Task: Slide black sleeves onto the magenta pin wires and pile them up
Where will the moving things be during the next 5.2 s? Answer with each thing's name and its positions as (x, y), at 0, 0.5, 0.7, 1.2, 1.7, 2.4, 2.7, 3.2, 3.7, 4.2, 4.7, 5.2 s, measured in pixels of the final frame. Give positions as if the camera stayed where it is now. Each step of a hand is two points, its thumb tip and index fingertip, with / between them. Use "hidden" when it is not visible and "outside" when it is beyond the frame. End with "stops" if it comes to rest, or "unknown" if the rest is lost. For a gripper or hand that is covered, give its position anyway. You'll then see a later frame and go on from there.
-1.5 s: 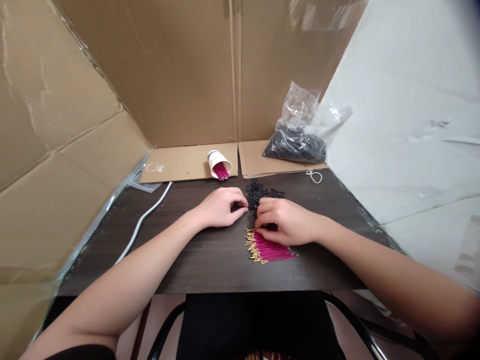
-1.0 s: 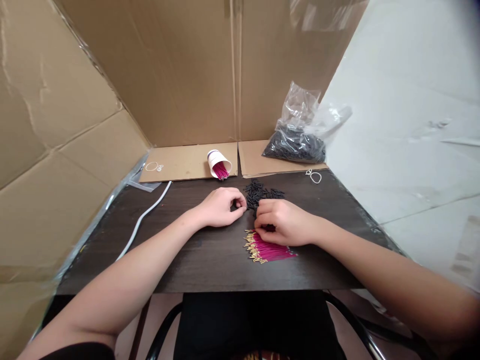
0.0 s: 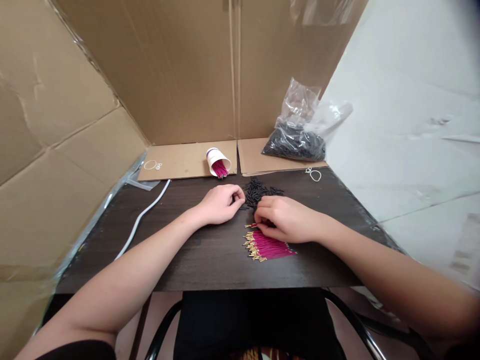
magenta pin wire: (253, 225) (253, 222) (253, 225) (254, 207) (257, 197) (255, 201) (257, 201) (255, 202) (255, 200) (255, 200) (256, 201) (262, 198)
right hand: (262, 227)/(265, 228) (257, 222)/(266, 226) (259, 225)/(266, 228) (259, 208)/(259, 210) (262, 199)/(257, 195) (261, 202)/(257, 200) (262, 205)/(259, 202) (259, 202)/(259, 205) (260, 201)/(259, 206) (259, 202)/(258, 203) (259, 201)/(259, 205) (263, 198)/(261, 201)

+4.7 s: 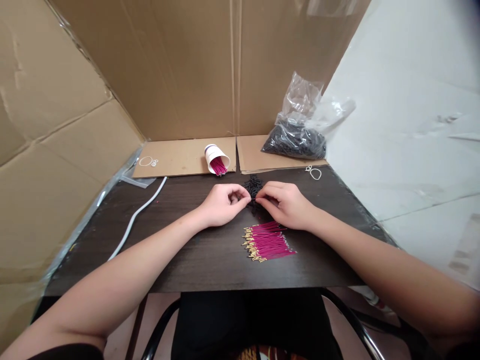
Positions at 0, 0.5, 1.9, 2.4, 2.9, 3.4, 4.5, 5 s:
magenta pin wire: (256, 199) (263, 196) (291, 187) stops
small black sleeve: (252, 199) (256, 195) (280, 178) stops
right hand: (260, 199)/(259, 203) (264, 196)/(261, 199) (273, 222)/(272, 226) (270, 223)/(274, 227) (269, 224)/(273, 226) (267, 223)/(273, 225) (264, 219)/(267, 218) (265, 221)/(269, 222)

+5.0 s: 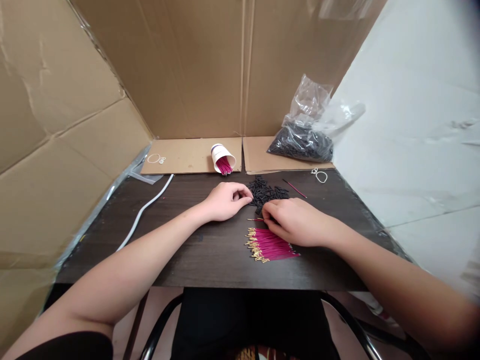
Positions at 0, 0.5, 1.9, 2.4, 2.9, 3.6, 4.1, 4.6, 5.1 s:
magenta pin wire: (259, 219) (259, 220) (261, 194) stops
right hand: (269, 222)/(272, 223) (265, 219)/(272, 222) (269, 194)/(266, 197) (267, 196)/(265, 199) stops

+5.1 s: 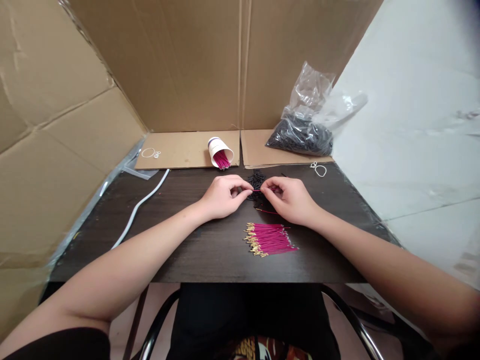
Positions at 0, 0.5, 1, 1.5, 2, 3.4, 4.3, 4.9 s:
magenta pin wire: (258, 190) (258, 190) (285, 170) (291, 178) stops
magenta pin wire: (268, 212) (268, 212) (268, 212) (268, 212) (262, 210) (260, 186) (258, 190) (261, 186)
small black sleeve: (252, 190) (253, 190) (280, 167) (284, 174) stops
left hand: (252, 192)/(253, 192) (252, 191)/(253, 192) (249, 194)/(248, 184) (249, 195)/(248, 192) (248, 194)/(248, 194) (250, 199)/(249, 201) (245, 195)/(244, 196) (251, 187)/(251, 187)
right hand: (263, 190)/(262, 194) (264, 191)/(263, 192) (287, 171)/(288, 173) (298, 180)/(299, 183) (270, 213)/(275, 213) (264, 189)/(263, 191) stops

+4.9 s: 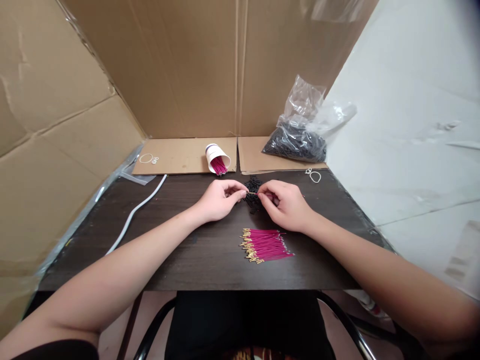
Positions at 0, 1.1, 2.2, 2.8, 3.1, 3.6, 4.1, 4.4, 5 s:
magenta pin wire: hidden (294, 192) (294, 192) (294, 192) (294, 192) (294, 192) (284, 185) stops
magenta pin wire: (255, 193) (255, 201) (254, 201) (285, 181) stops
small black sleeve: (247, 191) (251, 200) (252, 200) (279, 179) (280, 180) (281, 182) (280, 181) stops
left hand: (247, 193)/(248, 193) (251, 201)/(253, 202) (251, 201)/(253, 202) (248, 202)/(248, 192) (247, 204)/(248, 195) (247, 204)/(248, 197) stops
right hand: (262, 196)/(260, 199) (260, 201)/(257, 204) (258, 202)/(257, 205) (286, 181)/(289, 185) (287, 183)/(291, 187) stops

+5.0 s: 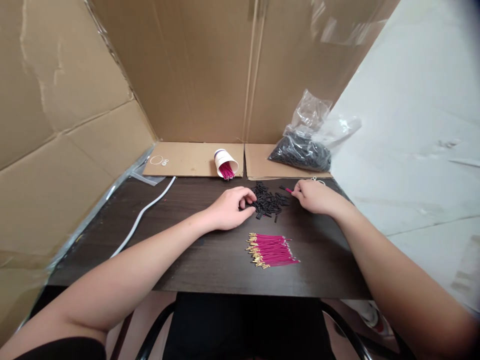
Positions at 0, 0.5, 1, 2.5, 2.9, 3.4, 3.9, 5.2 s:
magenta pin wire: (290, 190) (291, 189) (287, 188) (258, 188) (257, 189) (259, 184) (231, 173) hidden
magenta pin wire: (290, 190) (292, 189) (288, 188) (261, 187) (259, 188) (262, 183) (233, 172) hidden
magenta pin wire: (290, 190) (291, 189) (287, 188) (256, 189) (254, 190) (256, 185) (228, 174) hidden
small black sleeve: (283, 187) (285, 185) (282, 183) (251, 180) (249, 176) (252, 173) hidden hidden
left hand: (255, 209)/(254, 204) (255, 209)/(254, 204) (256, 208)/(255, 204) (266, 192)/(262, 199) (261, 188)/(260, 192) (263, 192)/(263, 195) (235, 174)/(236, 180) (221, 169)/(218, 176)
right hand: (294, 193)/(297, 196) (293, 192)/(299, 196) (290, 192)/(295, 198) (259, 199)/(257, 207) (258, 199)/(257, 210) (257, 199)/(258, 210) (259, 207)/(257, 210) (259, 214)/(258, 219)

